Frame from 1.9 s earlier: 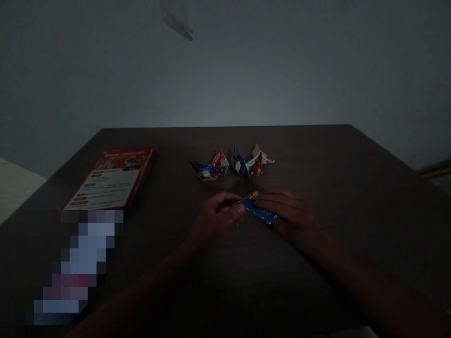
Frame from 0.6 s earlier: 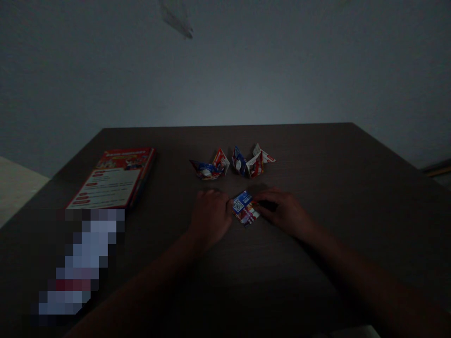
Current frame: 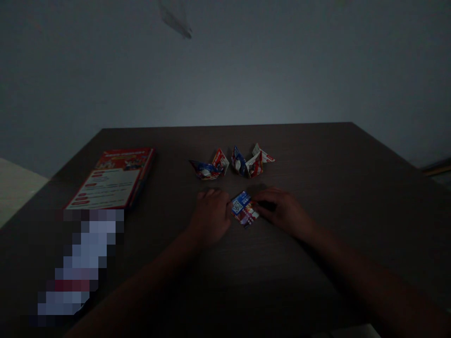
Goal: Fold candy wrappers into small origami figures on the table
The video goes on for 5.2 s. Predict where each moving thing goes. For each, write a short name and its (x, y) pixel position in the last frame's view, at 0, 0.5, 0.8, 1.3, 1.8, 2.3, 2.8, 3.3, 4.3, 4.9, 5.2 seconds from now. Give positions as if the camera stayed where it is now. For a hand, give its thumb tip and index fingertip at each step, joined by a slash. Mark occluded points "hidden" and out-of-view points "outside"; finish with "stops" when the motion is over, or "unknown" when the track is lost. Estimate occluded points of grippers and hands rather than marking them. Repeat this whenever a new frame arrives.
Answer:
colorful printed paper folded into a small square: (244, 207) (258, 211) (258, 215) (258, 214) (259, 215) (252, 216) (245, 215) stops
left hand: (229, 205)/(229, 208) (246, 203)/(246, 203) (247, 205)/(249, 208) (250, 207)/(252, 209) (249, 207)/(252, 210) (245, 205)/(246, 211) (245, 208)/(243, 198) (250, 225)/(250, 208) (252, 243)/(249, 201) stops
right hand: (256, 208)/(250, 203) (255, 200)/(255, 192) (254, 204)/(253, 199) (254, 203)/(252, 200) (254, 203)/(253, 202) (254, 201)/(252, 202) (256, 207)/(252, 208) (255, 211)/(250, 209) (248, 230)/(246, 209) (258, 215)/(252, 207) (261, 211)/(252, 207)

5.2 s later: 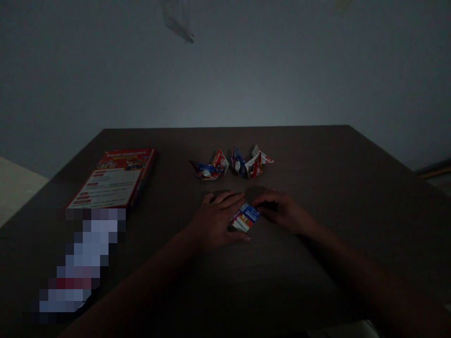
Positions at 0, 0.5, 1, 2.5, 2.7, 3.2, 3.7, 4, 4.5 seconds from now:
colorful printed paper folded into a small square: (245, 217) (244, 218) (245, 215) (249, 209) stops
left hand: (251, 242)/(248, 199) (251, 242)/(249, 201) (250, 242)/(249, 199) (241, 223)/(253, 215) (241, 222)/(250, 215) (242, 215)/(249, 199) (241, 216)/(251, 205) (242, 217)/(251, 208) (242, 219)/(254, 211)
right hand: (259, 210)/(251, 206) (251, 203)/(248, 202) (259, 209)/(255, 205) (259, 199)/(254, 195) (260, 201)/(255, 197) (257, 212)/(251, 198) (254, 205)/(246, 188) (253, 207)/(245, 191) (254, 196)/(250, 193)

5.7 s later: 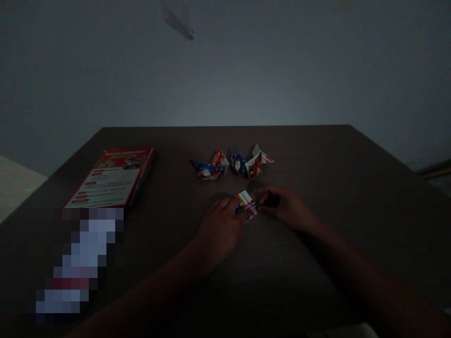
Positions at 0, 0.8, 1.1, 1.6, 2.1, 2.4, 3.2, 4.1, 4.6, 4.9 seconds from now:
colorful printed paper folded into a small square: (246, 206) (247, 206) (251, 213) stops
left hand: (243, 223)/(249, 212) (244, 223)/(249, 215) (240, 225)/(249, 219) (235, 219)/(246, 214) (233, 219)/(246, 213) (233, 220)/(247, 213) (249, 233)/(251, 216) (247, 221)/(249, 218) (241, 219)/(241, 218) (239, 217)/(236, 216)
right hand: (259, 209)/(255, 196) (250, 189)/(256, 190) (254, 195)/(252, 196) (247, 197)/(251, 198) (256, 202)/(259, 202) (265, 208)/(268, 207) (259, 231)/(251, 209) (261, 223)/(254, 216) (263, 218)/(254, 217) (263, 215)/(256, 216)

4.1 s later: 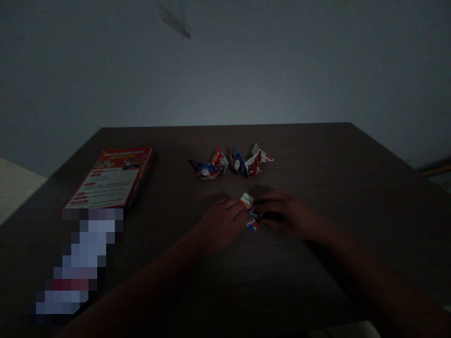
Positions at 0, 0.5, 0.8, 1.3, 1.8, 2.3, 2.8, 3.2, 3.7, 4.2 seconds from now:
left hand: (247, 221)/(249, 218) (241, 218)/(240, 218) (239, 216)/(236, 216) (238, 211)/(235, 209) (238, 208)/(234, 208) (246, 214)/(246, 210) (247, 211)/(244, 210) (245, 207)/(237, 208) (239, 204)/(231, 207) (240, 204)/(232, 206)
right hand: (261, 222)/(254, 215) (263, 217)/(254, 216) (263, 214)/(256, 215) (258, 207)/(259, 212) (254, 200)/(259, 206) (255, 215)/(253, 212) (255, 212)/(252, 210) (254, 204)/(258, 209) (252, 200)/(257, 206) (252, 199)/(257, 206)

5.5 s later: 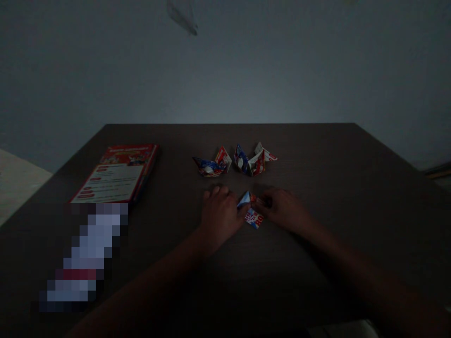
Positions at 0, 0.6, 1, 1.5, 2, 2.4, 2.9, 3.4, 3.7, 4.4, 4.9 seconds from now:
colorful printed paper folded into a small square: (250, 209) (251, 209) (251, 208) (251, 209) (250, 208) (251, 207) (248, 199) (245, 194) (240, 202) (243, 202) (244, 203)
left hand: (248, 204)/(236, 205) (249, 204)/(237, 205) (248, 203)/(236, 205) (249, 203)/(236, 205) (239, 205)/(232, 208) (236, 205)/(230, 207) (237, 201)/(236, 196) (232, 195)/(231, 190) (245, 199)/(241, 194) (248, 198)/(246, 195) (250, 197)/(247, 195)
right hand: (255, 203)/(263, 209) (257, 202)/(263, 209) (257, 202)/(265, 209) (260, 201)/(267, 209) (259, 201)/(267, 209) (263, 201)/(267, 207) (262, 195)/(263, 199) (258, 192)/(256, 187) (253, 200)/(251, 198) (257, 200)/(257, 196) (255, 201)/(255, 194)

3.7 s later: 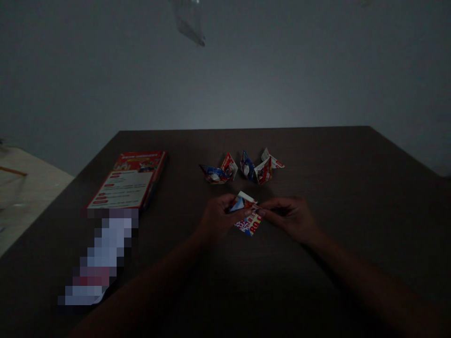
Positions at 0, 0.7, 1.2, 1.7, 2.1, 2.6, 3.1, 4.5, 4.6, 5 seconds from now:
colorful printed paper folded into a small square: (246, 214) (249, 214) (250, 215) (251, 216) (251, 215) (250, 216) (253, 216) (260, 216) (261, 214) (263, 210)
left hand: (251, 212)/(247, 205) (254, 211)/(252, 206) (256, 210)/(253, 206) (256, 211)/(253, 207) (254, 210)/(252, 206) (256, 211)/(254, 208) (262, 216)/(256, 209) (251, 222)/(261, 210) (248, 218)/(257, 206) (245, 207)/(243, 214)
right hand: (259, 213)/(257, 210) (263, 213)/(263, 208) (261, 214)/(261, 205) (263, 213)/(260, 211) (272, 206)/(262, 209) (269, 215)/(264, 216) (264, 212)/(266, 220) (271, 211)/(264, 219) (272, 209)/(265, 217) (274, 205)/(266, 212)

